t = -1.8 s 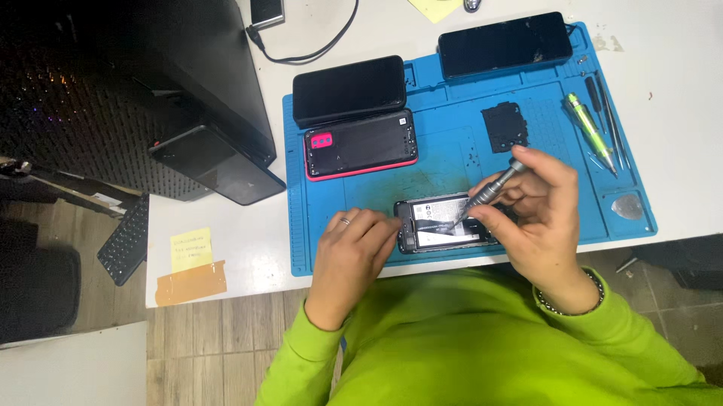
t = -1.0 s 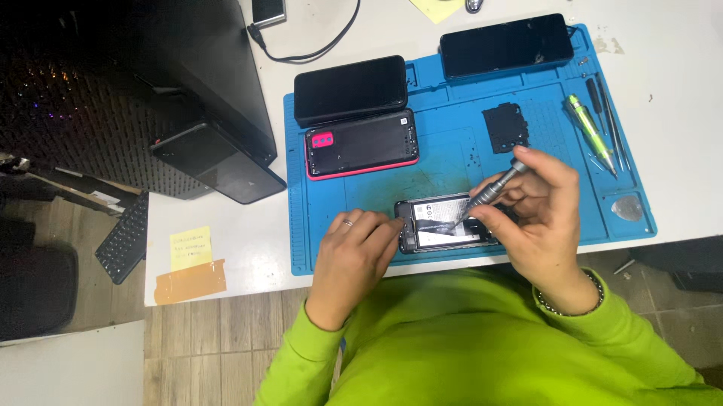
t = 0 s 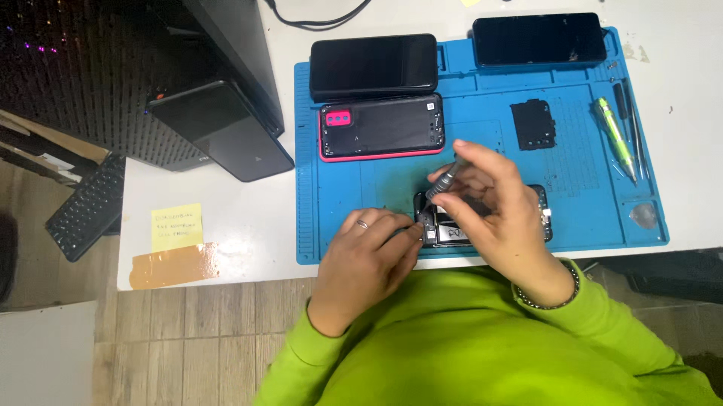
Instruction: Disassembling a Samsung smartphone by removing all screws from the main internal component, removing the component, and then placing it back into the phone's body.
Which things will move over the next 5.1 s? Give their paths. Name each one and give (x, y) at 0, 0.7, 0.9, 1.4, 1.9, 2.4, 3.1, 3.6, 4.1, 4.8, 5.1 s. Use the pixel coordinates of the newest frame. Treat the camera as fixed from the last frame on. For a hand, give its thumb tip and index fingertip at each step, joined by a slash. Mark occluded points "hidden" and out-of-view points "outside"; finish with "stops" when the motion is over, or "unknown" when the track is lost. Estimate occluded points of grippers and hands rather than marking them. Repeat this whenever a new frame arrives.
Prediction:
silver precision screwdriver: (443, 184) (440, 184) (440, 183) (432, 190) (433, 191) (427, 195) stops
right hand: (436, 200)/(459, 145) (435, 198)/(459, 146) (435, 199)/(457, 147) (440, 200)/(443, 160) (429, 205)/(447, 162) (427, 204)/(432, 156) (426, 209)/(433, 160) (425, 211)/(439, 166) (427, 207)/(442, 165) (429, 206)/(443, 161) (425, 210)/(434, 166)

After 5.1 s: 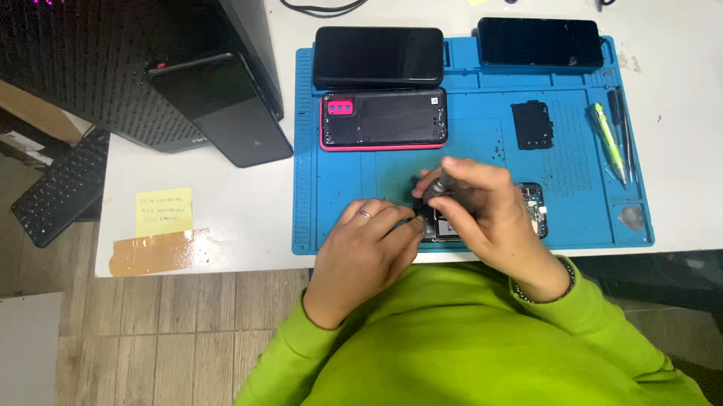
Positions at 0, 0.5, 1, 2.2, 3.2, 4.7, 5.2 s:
silver precision screwdriver: (435, 188) (443, 184) (438, 187) (447, 179) (444, 185) (618, 170) (615, 172)
left hand: (417, 234)/(420, 229) (418, 235)/(419, 232) (416, 235)/(416, 228) (414, 235)/(407, 232) (414, 233)/(408, 232) (442, 243)/(451, 180) (423, 241)/(428, 181)
right hand: (430, 202)/(443, 157) (430, 202)/(466, 147) (427, 205)/(450, 150) (445, 194)/(473, 144) (441, 202)/(464, 158) (591, 183)/(680, 140) (592, 180)/(681, 142)

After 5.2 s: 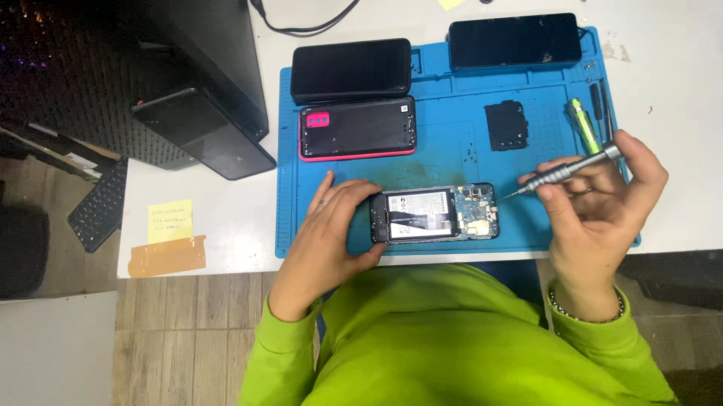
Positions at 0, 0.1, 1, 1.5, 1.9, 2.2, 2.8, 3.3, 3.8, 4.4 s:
silver precision screwdriver: (560, 174) (573, 174) (598, 178) (596, 176) (594, 177) (598, 179) (598, 179) (593, 179) (593, 177) (587, 177)
black motherboard cover plate: (506, 125) (506, 125) (506, 125) (506, 121) (516, 122) (496, 188) (482, 208) (481, 209) (482, 210) (484, 214)
left hand: (383, 245)/(379, 189) (385, 244)/(385, 192) (489, 136)/(534, 82) (494, 138)/(507, 86) (509, 128)/(520, 98) (484, 206)/(500, 182) (495, 245)/(497, 219) (486, 236)/(490, 218) (484, 252)/(488, 219) (479, 270)/(489, 218)
right hand: (542, 182)/(619, 142) (555, 181)/(641, 143) (583, 187)/(676, 149) (577, 186)/(669, 145) (579, 186)/(669, 147) (581, 187)/(675, 150) (583, 189)/(675, 152) (576, 187)/(671, 151) (575, 188)/(665, 147) (570, 186)/(659, 147)

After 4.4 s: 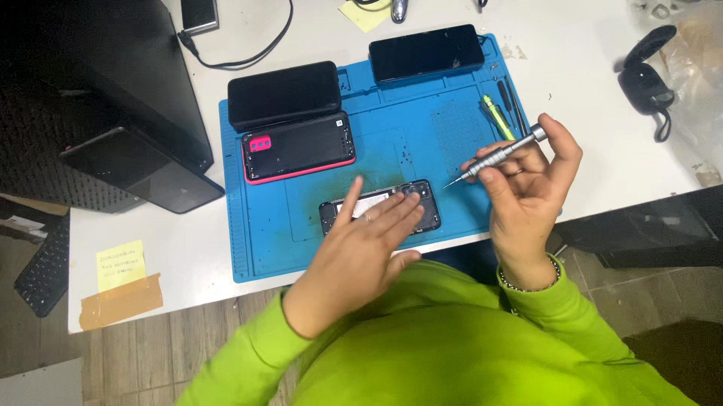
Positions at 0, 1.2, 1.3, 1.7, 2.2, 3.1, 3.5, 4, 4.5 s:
left hand: (423, 256)/(425, 207) (407, 234)/(423, 199) (404, 229)/(424, 196) (405, 235)/(430, 191) (410, 234)/(422, 167) (426, 226)/(426, 183) (424, 228)/(427, 182) (424, 228)/(431, 175) (387, 199)/(390, 162)

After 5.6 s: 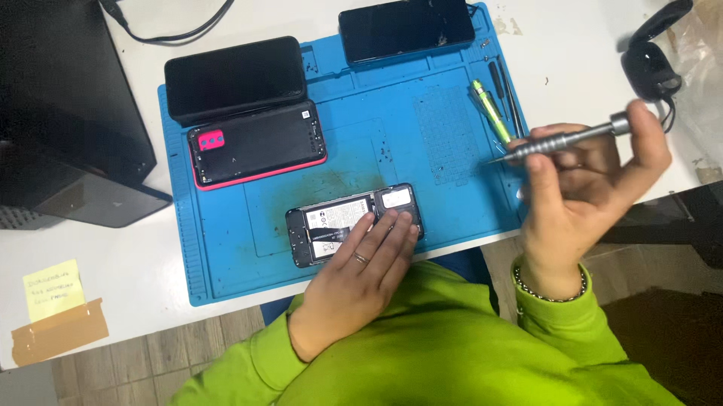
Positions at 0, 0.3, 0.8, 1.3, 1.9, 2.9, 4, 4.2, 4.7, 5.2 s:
silver precision screwdriver: (556, 142) (500, 128) (483, 137) (480, 138) (471, 142) (486, 136) (509, 134) stops
left hand: (396, 263)/(417, 230) (397, 255)/(408, 232) (390, 255)/(401, 240) (393, 254)/(402, 240) (392, 253)/(403, 241) (391, 254)/(402, 240) (442, 172)/(449, 161) (441, 168)/(447, 168) (446, 162)/(444, 161) (433, 157)/(445, 147)
right hand: (532, 147)/(637, 113) (480, 138)/(551, 88) (465, 147)/(527, 95) (470, 145)/(518, 97) (458, 153)/(501, 102) (475, 143)/(529, 99) (501, 138)/(565, 96) (504, 138)/(569, 96) (508, 137)/(572, 96) (502, 140)/(563, 95)

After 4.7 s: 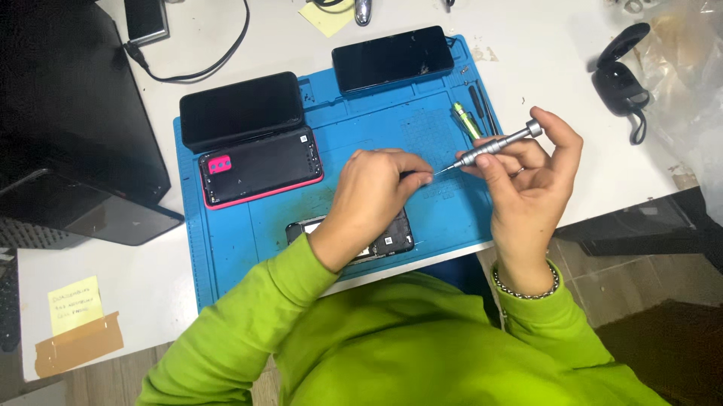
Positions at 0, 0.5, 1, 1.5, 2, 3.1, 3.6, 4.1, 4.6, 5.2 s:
silver precision screwdriver: (488, 149) (486, 152) (471, 156) (469, 198) (450, 229) (458, 244) (457, 238) (438, 241) (421, 228) (429, 225)
left hand: (431, 177)/(430, 176) (419, 174)/(430, 164) (381, 214)/(390, 200) (399, 273)/(401, 237) (388, 270)/(403, 238) (388, 267)/(400, 236) (389, 266)/(399, 236) (387, 270)/(397, 237) (385, 271)/(396, 240) (382, 274)/(393, 245)
right hand: (481, 153)/(534, 116) (477, 155)/(526, 115) (466, 162)/(500, 119) (465, 205)/(511, 173) (447, 241)/(486, 209) (457, 254)/(506, 239) (455, 248)/(505, 231) (444, 255)/(471, 230) (423, 243)/(436, 205) (428, 236)/(442, 196)

